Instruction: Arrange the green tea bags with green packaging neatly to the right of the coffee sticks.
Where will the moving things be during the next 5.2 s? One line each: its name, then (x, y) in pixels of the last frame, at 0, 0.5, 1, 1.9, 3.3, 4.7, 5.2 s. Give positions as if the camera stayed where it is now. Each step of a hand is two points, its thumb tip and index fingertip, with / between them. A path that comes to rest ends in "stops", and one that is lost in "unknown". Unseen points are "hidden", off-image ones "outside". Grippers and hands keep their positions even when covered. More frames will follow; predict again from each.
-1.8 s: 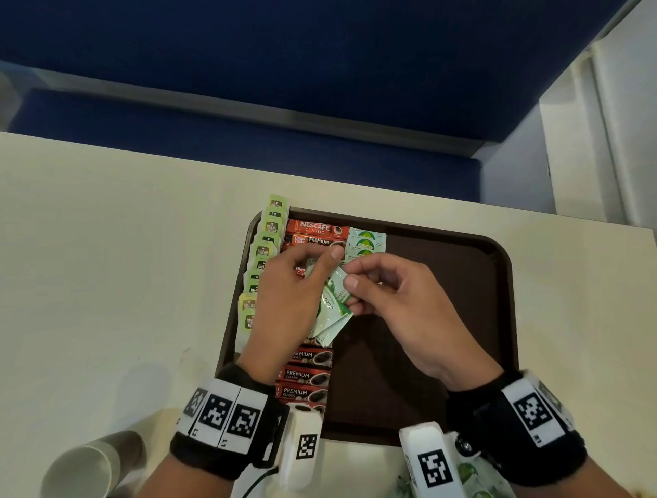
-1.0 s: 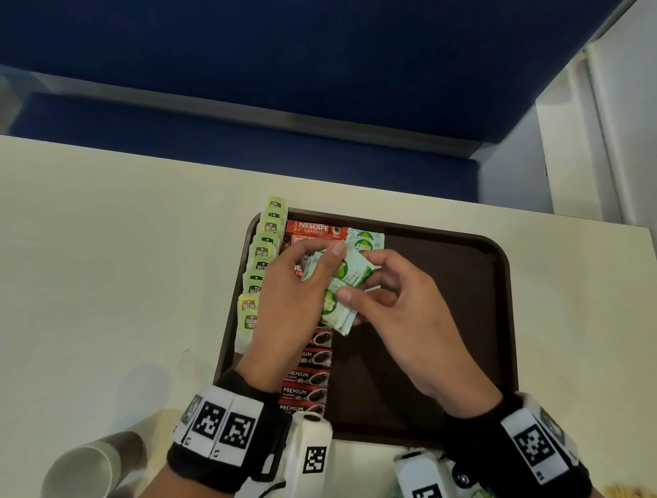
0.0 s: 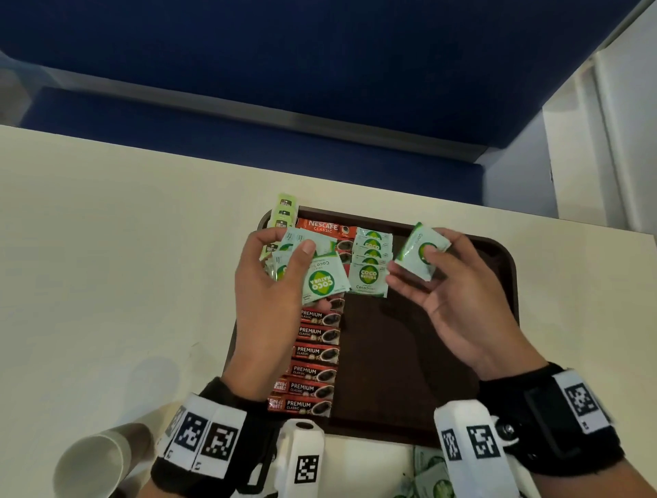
small stack of green sachets: (306, 266) (293, 269) (295, 269) (317, 269) (310, 270) (301, 278) (301, 276)
green Coco Sugar sachet: (422, 252) (368, 290) (369, 287) (369, 289) hidden hidden hidden
green Coco Sugar sachet: hidden hidden hidden (389, 260) (368, 299) (370, 292) (370, 292)
left hand: (307, 245)/(291, 236) (292, 247)/(276, 239) (295, 248)/(280, 239) (332, 258)/(313, 248) (328, 258)/(307, 247) (326, 269)/(308, 253) (324, 267)/(306, 252)
right hand: (425, 249)/(420, 231) (372, 289)/(370, 273) (364, 293)/(376, 267) (400, 265)/(396, 253) (371, 283)/(378, 274) (383, 316)/(393, 299) (380, 313)/(394, 292)

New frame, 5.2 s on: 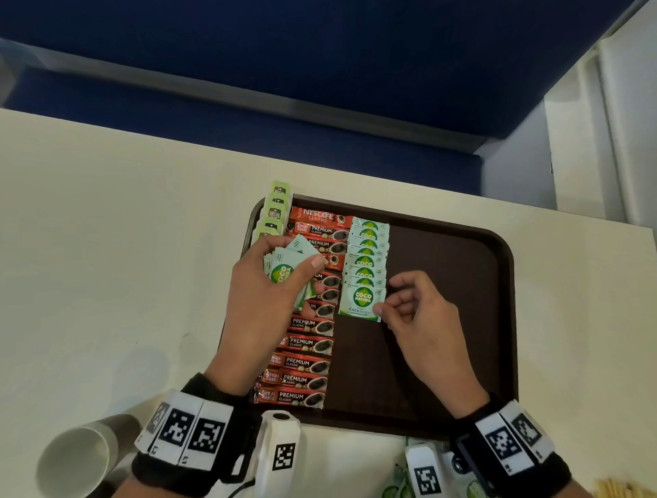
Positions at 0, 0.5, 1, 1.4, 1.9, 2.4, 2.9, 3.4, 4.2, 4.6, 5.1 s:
small stack of green sachets: (294, 266) (333, 281) (320, 283) (291, 274) (294, 275) (326, 295) (310, 292) (297, 290) stops
green Coco Sugar sachet: hidden hidden (366, 302) (367, 317) (363, 310) (368, 318) stops
green Coco Sugar sachet: hidden hidden hidden hidden hidden (358, 290) (359, 294) (367, 327) (363, 321) stops
left hand: (317, 256)/(299, 241) (334, 286)/(340, 261) (345, 281)/(336, 262) (306, 264)/(299, 248) (309, 263)/(300, 247) (350, 290)/(351, 261) (334, 287)/(327, 270) (320, 285)/(315, 268) stops
right hand: (375, 304)/(390, 283) (372, 271)/(378, 255) (372, 291)/(370, 280) (372, 313)/(370, 302) (369, 307)/(370, 292) (367, 285)/(366, 270) (372, 301)/(370, 284) (374, 329)/(379, 316) (358, 332)/(392, 294) stops

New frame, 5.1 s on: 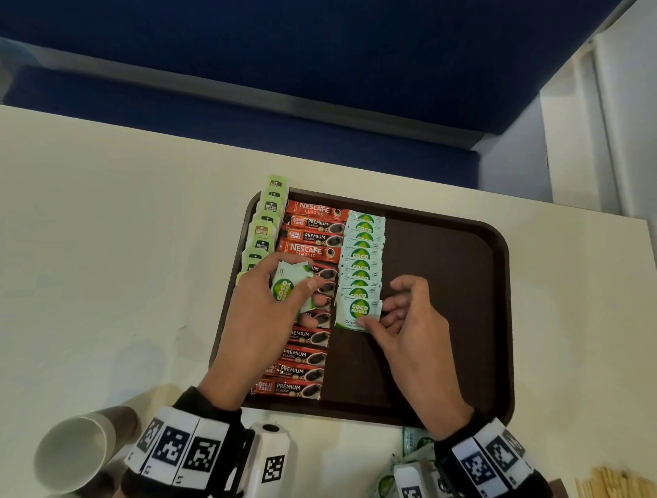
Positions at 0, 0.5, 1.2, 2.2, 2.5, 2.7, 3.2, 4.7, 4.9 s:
small stack of green sachets: (292, 284) (330, 302) hidden hidden hidden hidden hidden hidden hidden
green Coco Sugar sachet: hidden (361, 308) (357, 330) (356, 318) (363, 324) (363, 324) (363, 324) hidden hidden
green Coco Sugar sachet: hidden hidden (297, 286) (310, 288) (343, 295) (355, 304) (359, 336) (356, 325) (356, 325)
left hand: (317, 278)/(308, 260) (354, 310)/(347, 273) (306, 278)/(309, 261) (319, 286)/(308, 266) (340, 304)/(345, 285) (347, 314)/(357, 279) (346, 325)/(338, 299) (382, 361)/(390, 359) (431, 446)/(443, 438)
right hand: (359, 321)/(389, 286) (362, 290)/(362, 263) (363, 328)/(357, 316) (368, 313)/(368, 296) (374, 295)/(371, 277) (370, 301)/(368, 283) (369, 343)/(380, 328) (496, 373)/(506, 362) (559, 471)/(570, 456)

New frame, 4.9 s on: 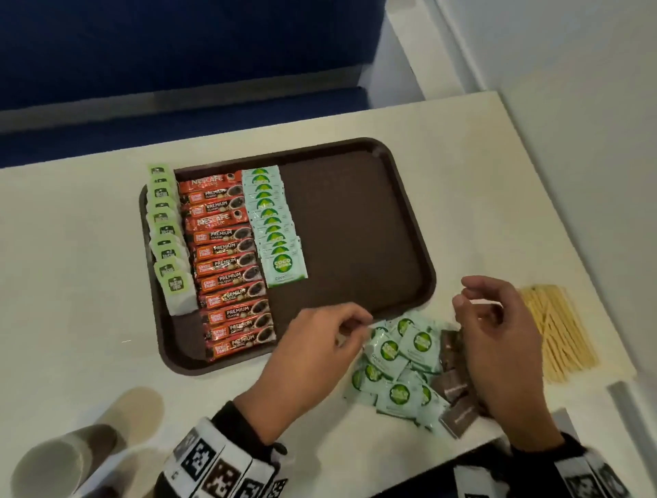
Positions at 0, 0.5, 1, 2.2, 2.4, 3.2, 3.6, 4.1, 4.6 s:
large bunch of green sachets: (398, 368) (389, 362) (378, 364) (374, 368) (368, 365) (371, 363) (375, 361) (406, 323) (399, 304)
left hand: (367, 324)/(376, 315) (404, 368)/(417, 317) (358, 404)/(378, 354) (381, 431)/(358, 343) (369, 441)/(345, 354) (365, 402)/(354, 359) (361, 400)/(348, 361) (384, 421)/(353, 381) (364, 383)/(365, 376)
right hand: (463, 295)/(466, 280) (424, 418)/(440, 388) (394, 412)/(408, 380) (388, 408)/(408, 318) (380, 404)/(389, 315) (367, 384)/(381, 362) (369, 381)/(379, 370) (405, 338)/(417, 325) (401, 318)/(402, 307)

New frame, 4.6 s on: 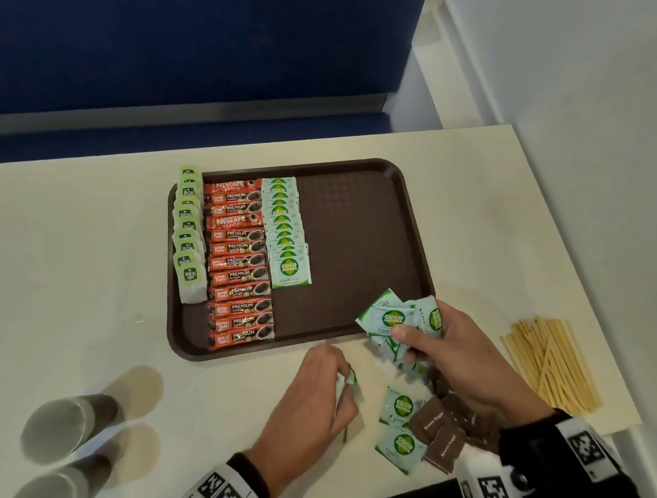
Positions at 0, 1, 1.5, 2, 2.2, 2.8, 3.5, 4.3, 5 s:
large bunch of green sachets: (400, 323) (298, 270) (265, 280) (252, 270) (238, 267) (181, 261) (182, 269) (200, 262) (196, 261)
green Coco Sugar sachet: hidden (322, 264) (297, 269) (293, 264) (283, 259) (292, 286) (289, 277) hidden hidden
green Coco Sugar sachet: hidden hidden hidden hidden hidden (192, 266) (193, 275) (215, 261) (261, 274)
left hand: (352, 390)/(353, 383) (299, 267)/(298, 249) (267, 269)/(258, 248) (276, 271)/(253, 243) (266, 267)/(240, 241) (200, 256)/(184, 242) (204, 265)/(187, 250) (218, 257)/(200, 238) (209, 255)/(191, 240)
right hand: (394, 330)/(397, 320) (298, 288)/(280, 267) (292, 264)/(281, 258) (296, 268)/(294, 252) (296, 268)/(294, 258) (303, 281)/(302, 271) (301, 272)/(303, 250) (266, 273)/(270, 265) (297, 273)/(294, 269)

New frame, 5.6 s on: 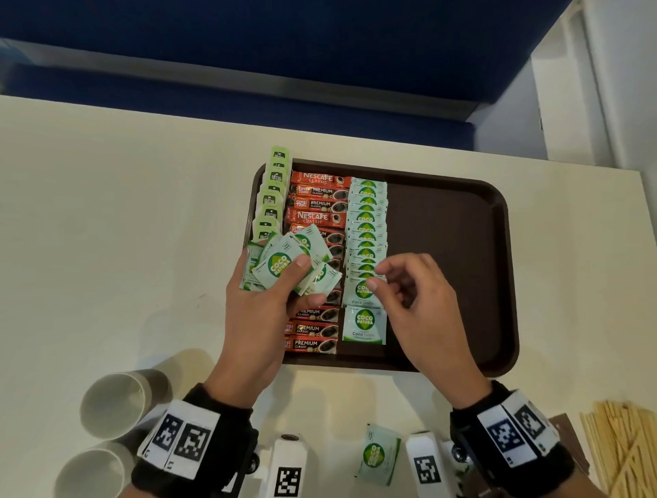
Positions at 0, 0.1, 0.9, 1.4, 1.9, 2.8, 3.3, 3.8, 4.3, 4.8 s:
large bunch of green sachets: (284, 261) (291, 263) (299, 265) (283, 264) (284, 272) (282, 274) (299, 280) (298, 279) (293, 278) (291, 280)
green Coco Sugar sachet: (363, 323) (363, 323) (363, 323) (363, 323) (366, 316) (358, 307) hidden hidden hidden hidden
green Coco Sugar sachet: (323, 280) (329, 282) (361, 295) (366, 337) (367, 331) (361, 318) stops
green Coco Sugar sachet: hidden hidden hidden hidden hidden hidden hidden (393, 267) (372, 325) (367, 327)
left hand: (303, 259)/(285, 235) (310, 260)/(292, 235) (324, 267)/(307, 244) (302, 261)/(287, 241) (304, 270)/(288, 250) (302, 272)/(287, 251) (319, 281)/(309, 258) (322, 280)/(313, 266) (315, 278)/(304, 260) (312, 279)/(303, 262)
right hand: (373, 281)/(379, 275) (364, 280)/(370, 275) (382, 293)/(374, 285) (379, 333)/(376, 325) (367, 341)/(383, 309) (363, 330)/(383, 298) (373, 298)/(385, 278) (407, 279)/(401, 268) (381, 332)/(384, 320) (363, 338)/(392, 302)

